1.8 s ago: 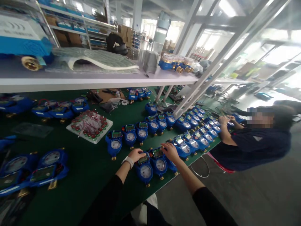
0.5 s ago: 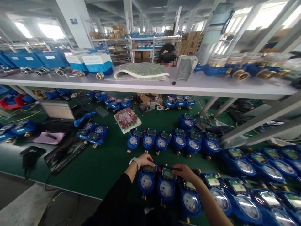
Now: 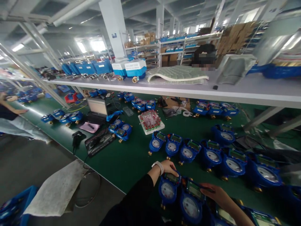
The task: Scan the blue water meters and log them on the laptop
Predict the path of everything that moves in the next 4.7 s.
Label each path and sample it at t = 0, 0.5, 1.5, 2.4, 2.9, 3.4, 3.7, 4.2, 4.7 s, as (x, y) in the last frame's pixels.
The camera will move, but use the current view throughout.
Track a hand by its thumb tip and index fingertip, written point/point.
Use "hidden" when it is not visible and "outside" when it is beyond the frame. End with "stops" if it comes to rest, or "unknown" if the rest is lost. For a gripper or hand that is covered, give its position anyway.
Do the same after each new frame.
left hand: (178, 173)/(176, 172) (177, 174)/(176, 171) (177, 174)/(176, 170) (188, 171)/(186, 166) (231, 205)/(224, 200) (228, 207)/(222, 201) stops
right hand: (199, 189)/(197, 188) (196, 186)/(197, 185) (196, 185)/(196, 183) (225, 187)/(224, 183) (255, 205)/(255, 204) stops

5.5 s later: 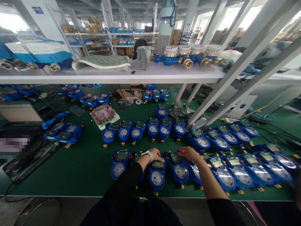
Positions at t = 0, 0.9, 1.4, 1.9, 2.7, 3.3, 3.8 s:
blue water meter: (119, 165) (119, 165) (119, 165) (121, 167) (45, 172) (37, 166) (37, 166)
blue water meter: (137, 167) (137, 167) (137, 167) (136, 167) (61, 168) stops
left hand: (163, 159)/(161, 158) (163, 158)/(161, 158) (121, 156)/(112, 149) (118, 166)/(119, 166) (42, 170)/(46, 172) (139, 176)/(139, 169) (149, 176)/(149, 171)
right hand: (176, 152)/(177, 151) (176, 151)/(177, 150) (151, 180)/(150, 175) (134, 170)/(143, 168) (61, 174)/(75, 166) (192, 174)/(195, 176) (177, 166)/(177, 168)

